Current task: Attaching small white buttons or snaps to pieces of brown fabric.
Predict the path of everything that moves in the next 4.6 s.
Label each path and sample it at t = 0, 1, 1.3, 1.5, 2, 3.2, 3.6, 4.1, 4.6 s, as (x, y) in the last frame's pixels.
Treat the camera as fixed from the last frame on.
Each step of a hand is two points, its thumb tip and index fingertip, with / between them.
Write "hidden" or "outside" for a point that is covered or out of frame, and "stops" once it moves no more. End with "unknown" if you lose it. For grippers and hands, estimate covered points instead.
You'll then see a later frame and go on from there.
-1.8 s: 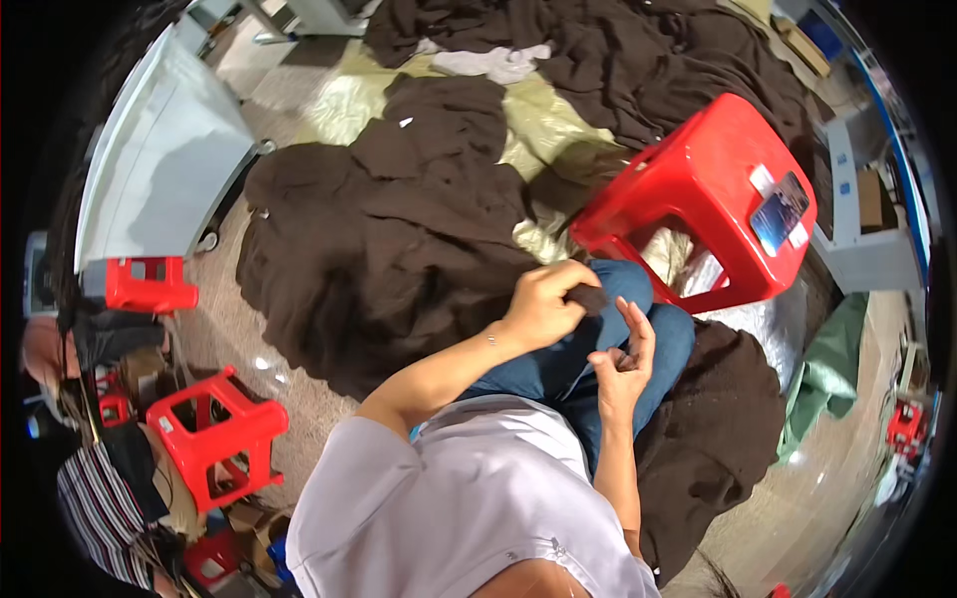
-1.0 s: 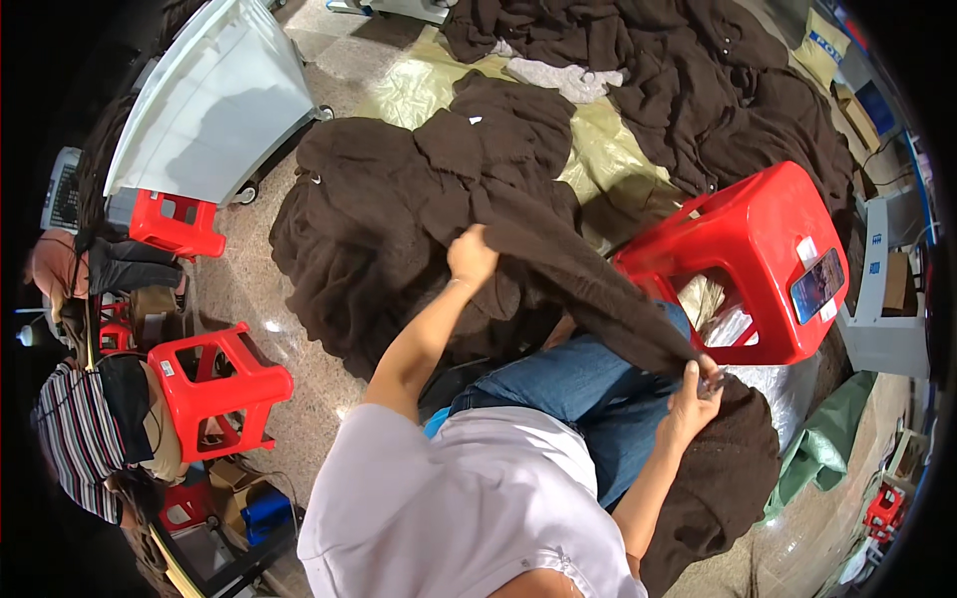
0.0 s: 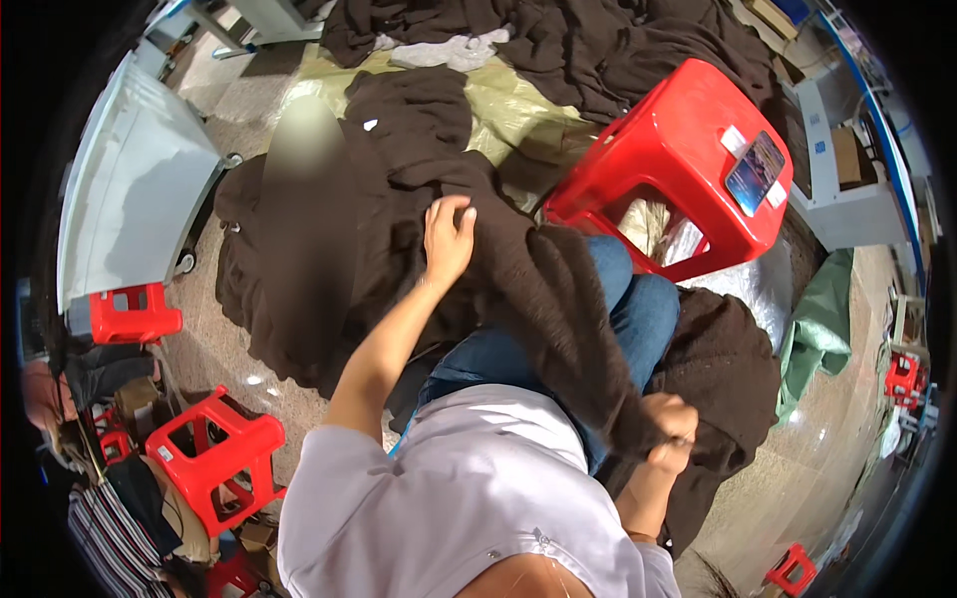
brown knit cardigan with buttons: (516, 277) (512, 157) (456, 156) (541, 286) (562, 280) (618, 281) (631, 263) (688, 278) (614, 291)
small thread snips: (676, 441) (706, 215) (714, 253) (699, 284) (604, 324) (714, 345) (759, 354) (812, 364) (694, 430)
left hand: (480, 217)/(476, 206) (389, 81)/(392, 53) (571, 225)/(595, 208) (600, 389)/(615, 379) (547, 365)/(549, 346) (569, 332)/(565, 307) (595, 310)/(598, 289) (530, 231)/(543, 218) (555, 301)/(565, 282)
right hand: (665, 441)/(661, 427) (681, 199)/(679, 206) (691, 228)/(685, 221) (678, 271)/(675, 263) (589, 348)/(595, 313) (691, 330)/(710, 315) (624, 306)/(634, 285) (811, 338)/(818, 332) (680, 416)/(688, 416)

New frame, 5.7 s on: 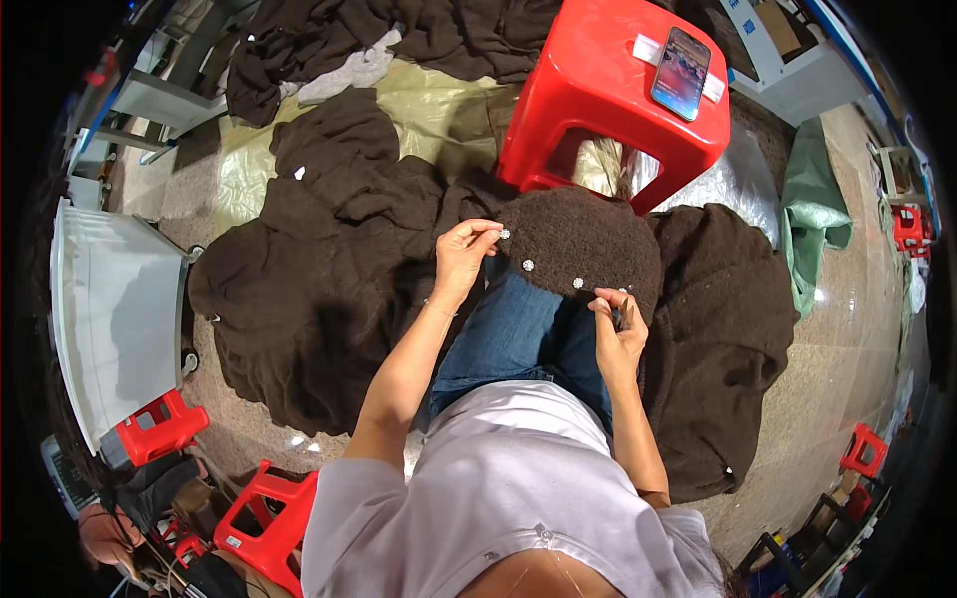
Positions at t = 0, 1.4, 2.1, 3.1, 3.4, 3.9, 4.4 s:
small thread snips: (618, 314) (501, 253) (510, 328) (524, 278) (524, 279) (524, 277) (521, 322)
left hand: (498, 234)/(500, 226) (486, 248)/(488, 251) (445, 246)/(446, 246) (514, 267)/(518, 270) (515, 269)/(518, 272) (516, 269)/(518, 273) (471, 250)/(472, 258)
right hand: (600, 300)/(599, 292) (507, 253)/(499, 274) (519, 323)/(514, 354) (537, 280)/(524, 302) (536, 278)/(529, 300) (537, 278)/(537, 300) (531, 318)/(526, 339)

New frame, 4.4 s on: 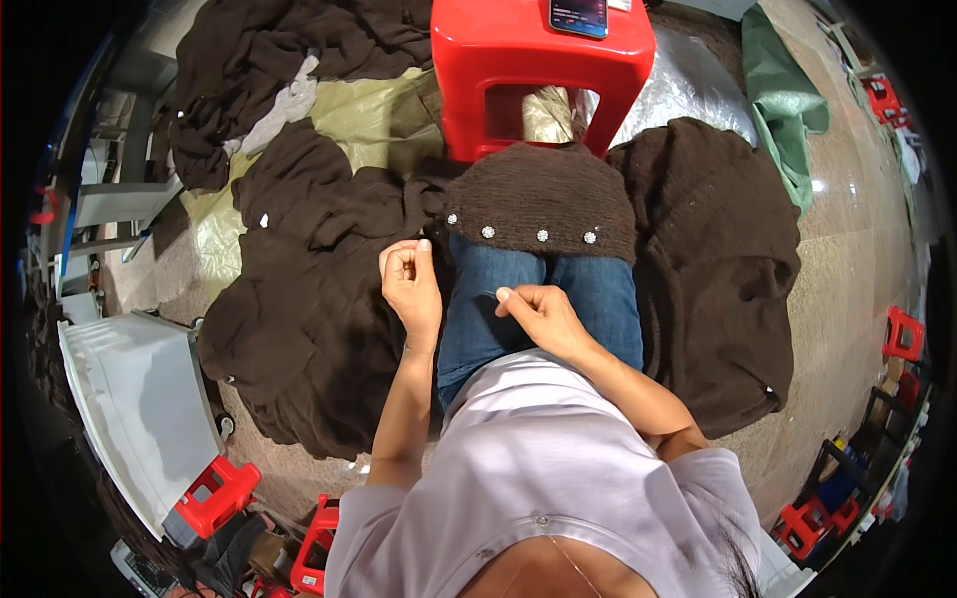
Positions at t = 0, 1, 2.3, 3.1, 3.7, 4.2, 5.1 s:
brown knit cardigan with buttons: (538, 199) (543, 195) (555, 192) (560, 195) (564, 194) (538, 196) (634, 190)
small thread snips: (495, 298) (592, 246) (604, 289) (594, 265) (590, 254) (655, 259) (897, 303)
left hand: (424, 243)/(429, 249) (520, 243)/(520, 234) (528, 236)/(522, 236) (570, 242)/(571, 242) (574, 259)/(572, 260) (441, 226)/(440, 191) (470, 176)/(468, 155)
right hand: (502, 291)/(507, 313) (575, 237)/(580, 279) (590, 278)/(571, 275) (613, 256)/(583, 279) (599, 253)/(580, 284) (544, 268)/(550, 253) (860, 240)/(887, 221)

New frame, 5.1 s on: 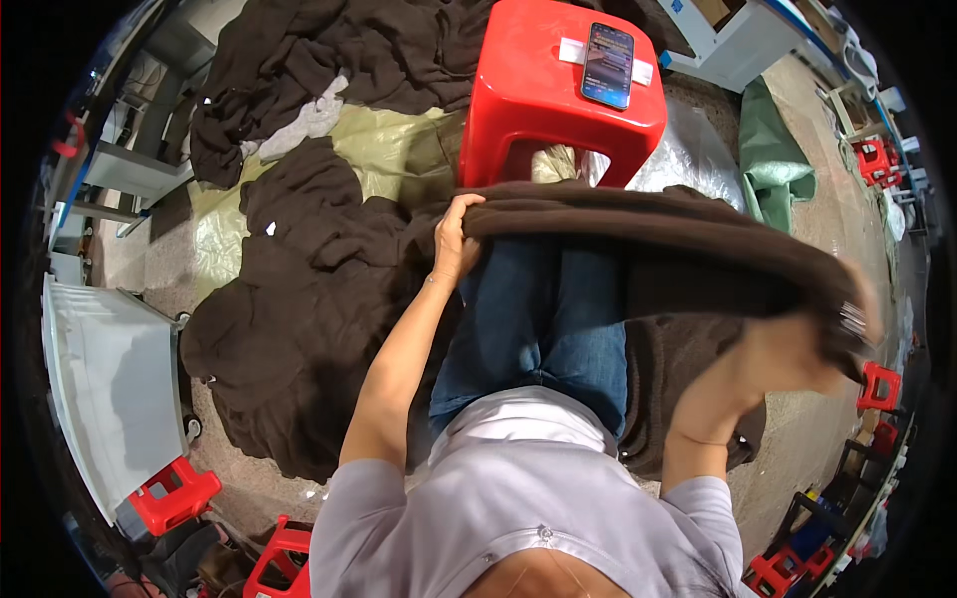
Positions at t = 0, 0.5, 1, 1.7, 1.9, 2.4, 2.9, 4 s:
brown knit cardigan with buttons: (643, 239) (781, 276) (877, 454) (661, 322) stops
brown knit cardigan with buttons: (292, 321) (292, 321) (292, 321) (292, 321) (292, 321) (292, 321) (322, 331) (357, 285)
small thread snips: (852, 318) hidden hidden (663, 384) (660, 316) (611, 313) hidden hidden
left hand: (481, 219)/(482, 199) (689, 127)/(717, 133) (866, 195)/(881, 205) (554, 290)/(551, 264) (373, 351)/(354, 342) (279, 387)/(266, 376) (426, 309)/(426, 290) (366, 289)/(371, 281)

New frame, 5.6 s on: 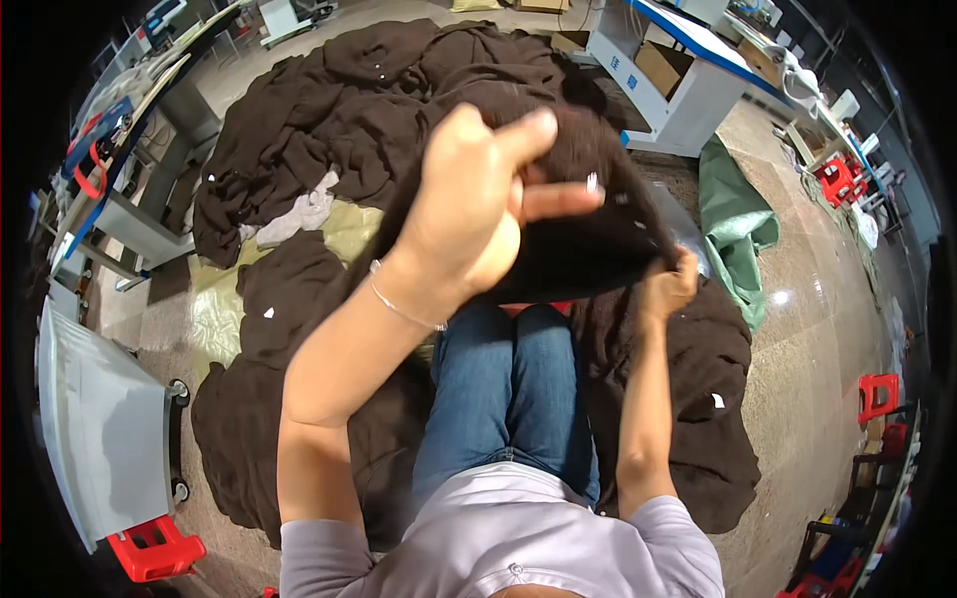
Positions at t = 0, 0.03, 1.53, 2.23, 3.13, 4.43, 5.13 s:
brown knit cardigan with buttons: (576, 217) (581, 232) (510, 340) (520, 345) (517, 342) (517, 345) (507, 341)
small thread snips: hidden hidden hidden hidden (598, 396) (479, 380) (534, 404)
left hand: (546, 111)/(554, 120) (544, 144)/(550, 144) (424, 351)/(425, 344) (434, 364)/(442, 356) (467, 375)/(460, 370) (464, 377)/(466, 377) (515, 381)/(511, 380)
right hand: (659, 257)/(667, 246) (676, 262)/(683, 253) (557, 373)/(574, 345) (605, 385)/(610, 380) (579, 388)/(581, 377) (486, 380)/(484, 403) (542, 398)/(529, 423)

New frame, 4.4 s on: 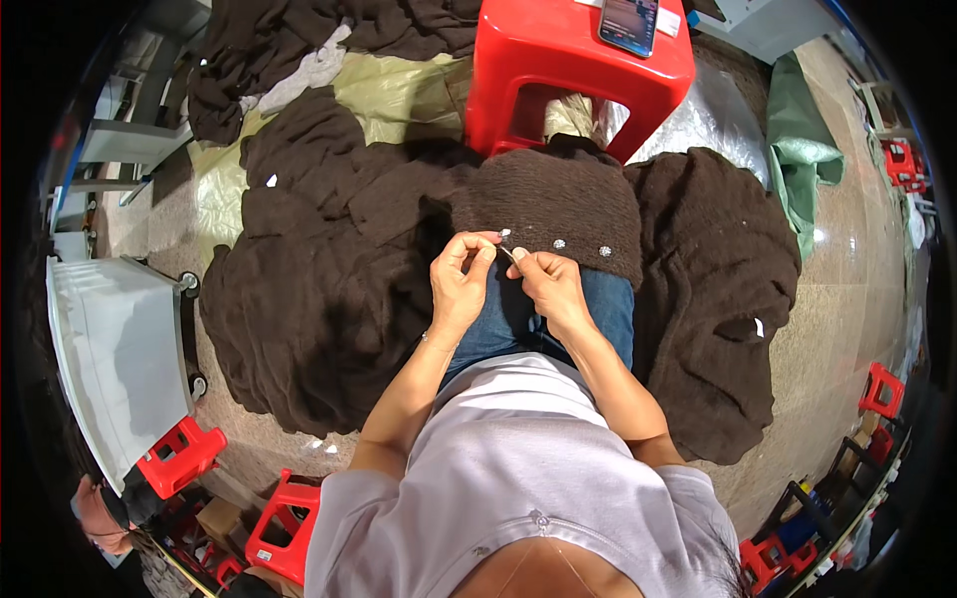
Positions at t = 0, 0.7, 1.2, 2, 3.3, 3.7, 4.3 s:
small thread snips: (508, 253) (572, 288) (556, 264) (554, 257) (593, 268) (600, 268) (510, 275)
left hand: (490, 248)/(492, 248) (552, 258)/(548, 256) (538, 251)/(537, 253) (534, 252)/(537, 256) (584, 262)/(582, 264) (586, 271)/(585, 271) (452, 222)/(453, 190)
right hand: (517, 253)/(512, 281) (583, 284)/(563, 310) (568, 261)/(553, 290) (563, 259)/(552, 287) (606, 267)/(589, 296) (606, 267)/(592, 295) (501, 272)/(512, 235)

